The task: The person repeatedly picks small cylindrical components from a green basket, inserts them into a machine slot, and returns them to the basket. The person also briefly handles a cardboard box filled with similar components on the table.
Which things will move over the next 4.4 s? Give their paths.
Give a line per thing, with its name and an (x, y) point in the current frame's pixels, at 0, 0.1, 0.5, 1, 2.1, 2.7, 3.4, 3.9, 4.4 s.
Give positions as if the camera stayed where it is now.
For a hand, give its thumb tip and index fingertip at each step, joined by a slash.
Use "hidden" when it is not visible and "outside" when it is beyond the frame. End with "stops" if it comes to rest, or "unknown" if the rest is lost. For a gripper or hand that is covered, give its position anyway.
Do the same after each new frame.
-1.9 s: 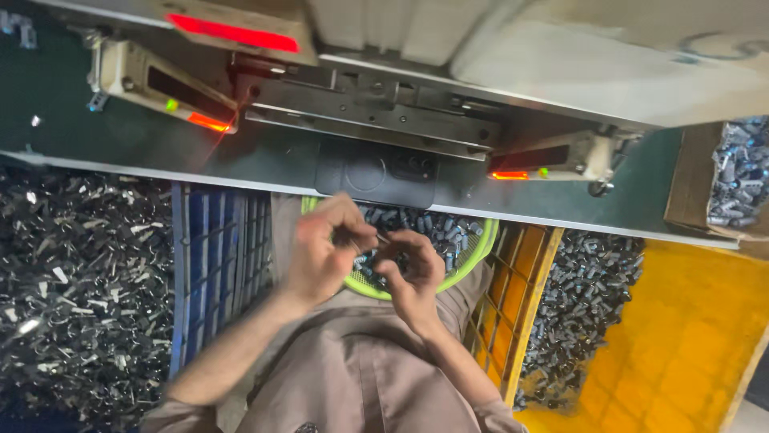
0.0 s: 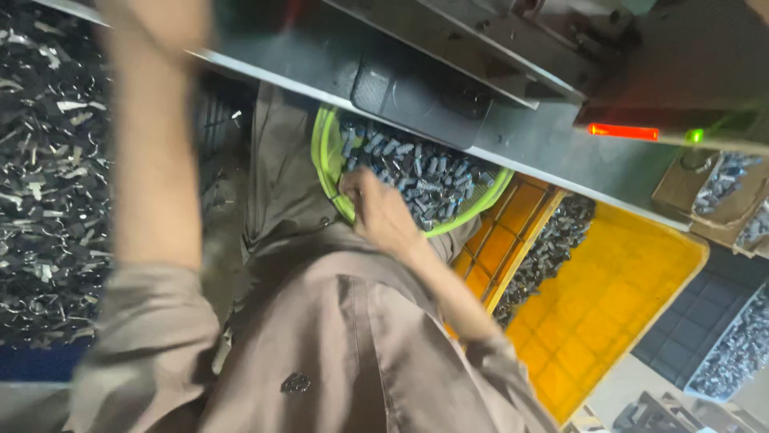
small blue-grey cylindrical component: hidden hidden (431, 186) (399, 192) (487, 111) hidden hidden hidden hidden
small blue-grey cylindrical component: hidden hidden hidden (369, 178) (354, 185) (374, 159) (397, 179) hidden hidden
right hand: (356, 197)/(355, 181) (361, 201)/(372, 180) (407, 168)/(424, 165) (390, 189)/(402, 183) (488, 113)/(520, 110) (444, 139)/(436, 112) (398, 183)/(415, 178) (516, 64)/(554, 76) (506, 66)/(501, 61)

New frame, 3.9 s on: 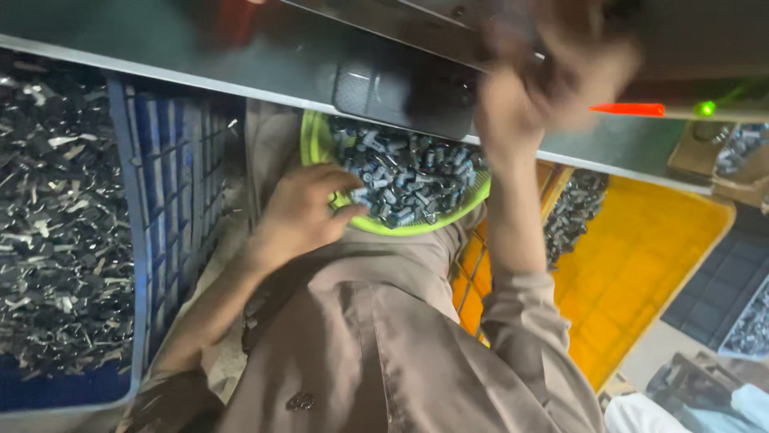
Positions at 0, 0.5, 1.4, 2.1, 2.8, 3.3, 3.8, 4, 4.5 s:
small blue-grey cylindrical component: hidden hidden (400, 191) (393, 209) (356, 222) hidden hidden hidden hidden
small blue-grey cylindrical component: hidden hidden hidden hidden hidden hidden hidden (399, 183) (383, 192)
left hand: (349, 199)/(346, 181) (374, 137)/(375, 132) (377, 194)/(374, 184) (378, 228)/(378, 213) (332, 242)/(330, 231) (350, 187)/(345, 181) (313, 192)/(304, 187) (103, 219)/(143, 170) (371, 210)/(369, 194)
right hand: (504, 43)/(546, 52) (493, 48)/(485, 44) (406, 193)/(422, 186) (390, 202)/(411, 193) (358, 209)/(383, 204) (392, 165)/(397, 151) (412, 179)/(414, 178) (395, 187)/(407, 185) (402, 193)/(406, 198)

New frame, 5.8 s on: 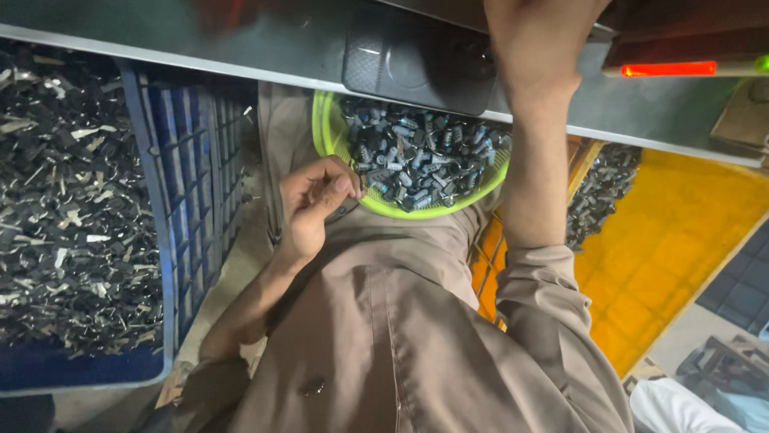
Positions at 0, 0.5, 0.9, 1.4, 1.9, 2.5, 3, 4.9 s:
small blue-grey cylindrical component: hidden (374, 174) (406, 172) hidden hidden hidden hidden hidden
left hand: (344, 181)/(354, 193) (370, 187)/(363, 167) (380, 194)/(378, 183) (378, 189)/(379, 174) (397, 155)/(409, 145) (228, 163)/(236, 154) (375, 203)/(368, 168) (345, 175)/(350, 179)

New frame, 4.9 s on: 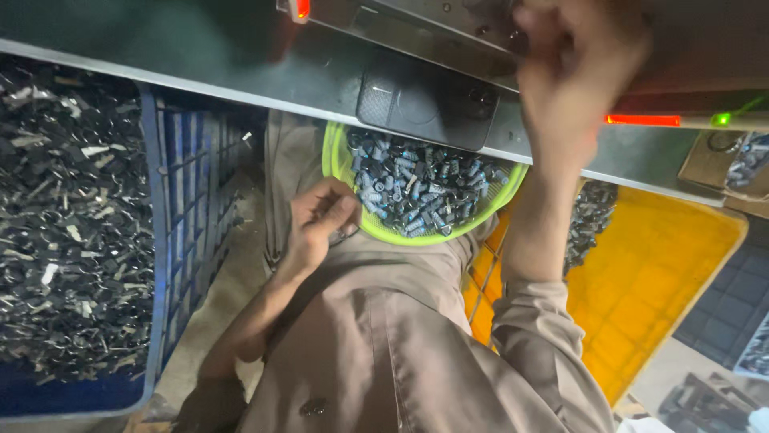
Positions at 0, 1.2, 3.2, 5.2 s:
left hand: (349, 200)/(353, 205) (253, 273)/(254, 240) (416, 174)/(422, 155) (326, 219)/(348, 229)
right hand: (542, 33)/(527, 25) (385, 200)/(400, 183) (471, 76)/(479, 64) unknown

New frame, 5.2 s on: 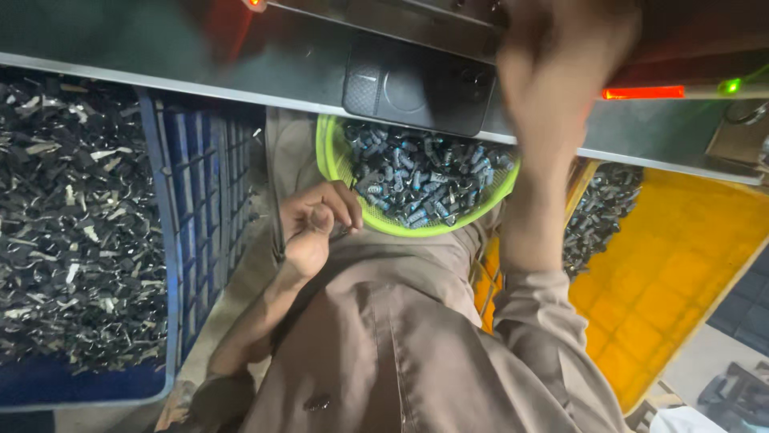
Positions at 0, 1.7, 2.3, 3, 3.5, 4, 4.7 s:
small blue-grey cylindrical component: hidden hidden hidden hidden (359, 210) (368, 199) (401, 185)
left hand: (317, 214)/(345, 223) (391, 153)/(396, 145) (393, 148)/(398, 140) (382, 216)/(388, 213) (358, 213)/(346, 193) (370, 201)/(354, 180) (255, 180)/(241, 157)

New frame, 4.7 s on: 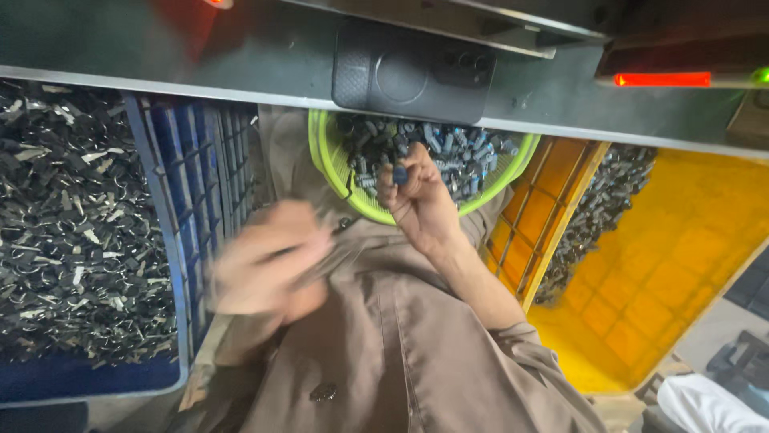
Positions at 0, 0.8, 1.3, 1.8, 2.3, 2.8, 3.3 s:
small blue-grey cylindrical component: hidden hidden (372, 182) (408, 195) (429, 158) outside hidden
small blue-grey cylindrical component: hidden hidden (367, 236) (363, 228) (359, 219) (355, 209) (374, 179)
left hand: (243, 184)/(227, 161) (362, 122)/(361, 114) (350, 214)/(381, 193) (383, 211)/(388, 184) (364, 199)/(367, 188) (339, 190)/(366, 194) (354, 196)/(361, 190)

